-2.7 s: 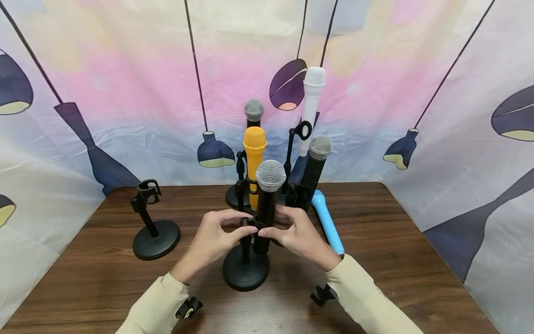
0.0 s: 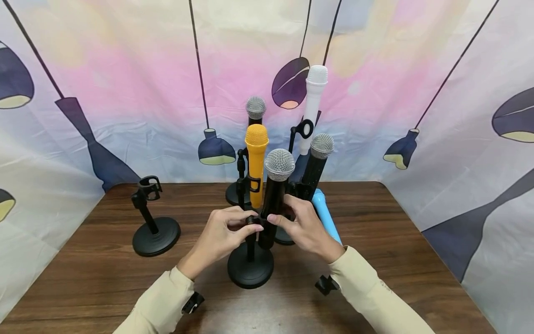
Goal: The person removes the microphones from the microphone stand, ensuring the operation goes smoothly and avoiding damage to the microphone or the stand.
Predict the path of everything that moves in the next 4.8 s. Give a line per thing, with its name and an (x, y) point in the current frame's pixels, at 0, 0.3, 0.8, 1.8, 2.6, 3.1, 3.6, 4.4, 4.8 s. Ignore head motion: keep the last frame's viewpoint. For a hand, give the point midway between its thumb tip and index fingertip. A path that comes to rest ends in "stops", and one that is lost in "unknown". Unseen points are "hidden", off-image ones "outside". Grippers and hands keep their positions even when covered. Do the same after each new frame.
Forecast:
black microphone with silver head: (274, 196) (275, 196) (276, 191) (277, 186) (279, 185) (280, 182) (282, 179) (288, 176) (292, 171)
right hand: (261, 209) (263, 206) (264, 205) (264, 207) (263, 206) (264, 206) (266, 205) (266, 206) (270, 201)

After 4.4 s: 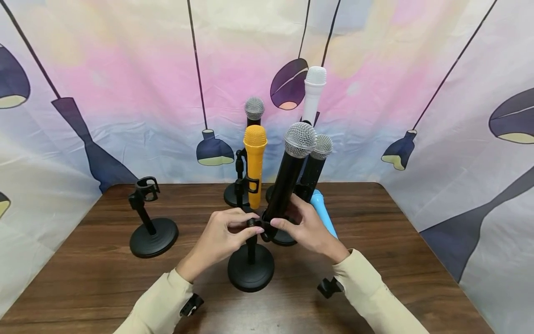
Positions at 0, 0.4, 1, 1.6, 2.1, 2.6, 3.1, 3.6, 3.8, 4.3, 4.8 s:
black microphone with silver head: (286, 177) (290, 172) (299, 166) (305, 159) (312, 157) (329, 157) (344, 163) (351, 174) (351, 179) (343, 193) (340, 207)
short black microphone stand: (251, 252) (251, 253) (251, 253) (251, 254) (250, 253) (240, 253) (222, 256) (204, 261) (197, 261) (179, 266) (156, 269)
left hand: (255, 226) (256, 227) (256, 227) (256, 226) (252, 223) (239, 225) (219, 227) (198, 231) (189, 233) (167, 238) (139, 238)
right hand: (264, 207) (269, 202) (273, 194) (279, 185) (287, 186) (307, 186) (326, 193) (336, 199) (338, 203) (337, 212) (336, 224)

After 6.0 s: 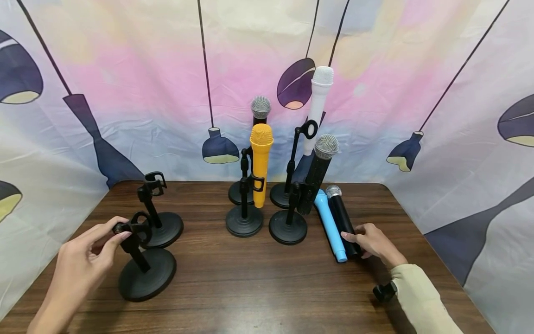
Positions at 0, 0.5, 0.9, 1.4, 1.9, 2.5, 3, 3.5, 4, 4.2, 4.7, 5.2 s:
short black microphone stand: (141, 260) (139, 246) (140, 241) stops
short black microphone stand: (155, 215) (157, 207) (159, 202) stops
left hand: (119, 228) (118, 215) (119, 208) (110, 201) (138, 202) (205, 204) (227, 193) (236, 177) (242, 179) (242, 179) (241, 182) (241, 189)
right hand: (343, 233) (341, 234) (342, 234) (344, 229) (344, 222) (332, 227) (307, 234) (282, 235) (268, 233) (266, 231) (262, 219) (260, 195)

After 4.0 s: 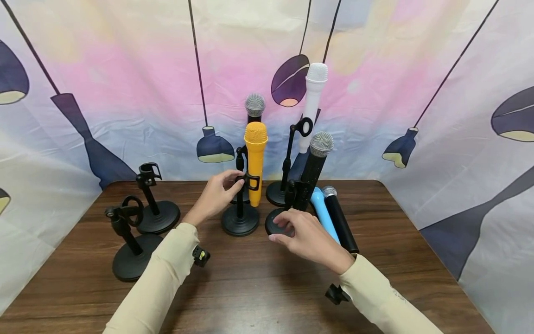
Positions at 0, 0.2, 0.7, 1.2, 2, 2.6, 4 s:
yellow microphone: (255, 163) (255, 163) (255, 165) (254, 171) (256, 181) (257, 185) (257, 186)
short black microphone stand: (240, 205) (241, 205) (239, 208) (238, 215) (238, 227) (238, 233) (239, 234)
left hand: (237, 178) (237, 178) (236, 181) (236, 188) (237, 200) (239, 207) (240, 210)
right hand: (264, 232) (261, 231) (257, 218) (256, 194) (246, 192) stops

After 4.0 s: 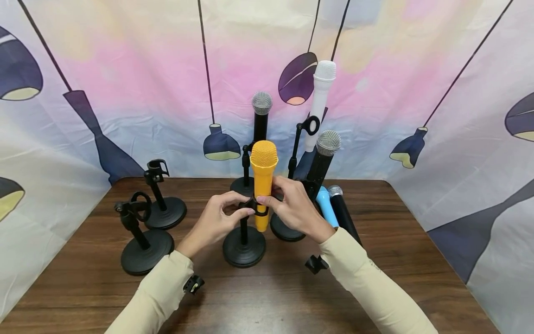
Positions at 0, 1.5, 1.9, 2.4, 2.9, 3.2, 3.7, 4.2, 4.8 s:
yellow microphone: (264, 185) (264, 180) (264, 177) (263, 178) (263, 175) (263, 172) (264, 169) (264, 163) (265, 158)

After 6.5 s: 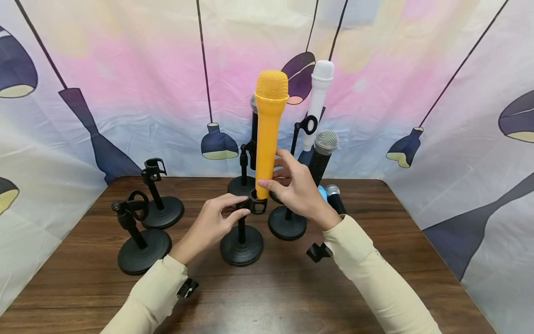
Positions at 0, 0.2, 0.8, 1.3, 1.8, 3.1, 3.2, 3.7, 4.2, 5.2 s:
yellow microphone: (268, 135) (271, 130) (291, 127) (321, 128) (347, 133) (365, 175) (363, 178) (359, 196) (359, 210) (356, 220)
short black microphone stand: (242, 231) (242, 231) (239, 229) (227, 222) (220, 216) (207, 201) (206, 200) (204, 197) stops
left hand: (243, 206) (241, 206) (237, 202) (222, 194) (213, 188) (197, 175) (197, 174) (195, 170) (192, 168) (192, 166)
right hand: (254, 167) (257, 162) (277, 161) (307, 162) (331, 165) (353, 193) (354, 195) (356, 209) (355, 221) (354, 229)

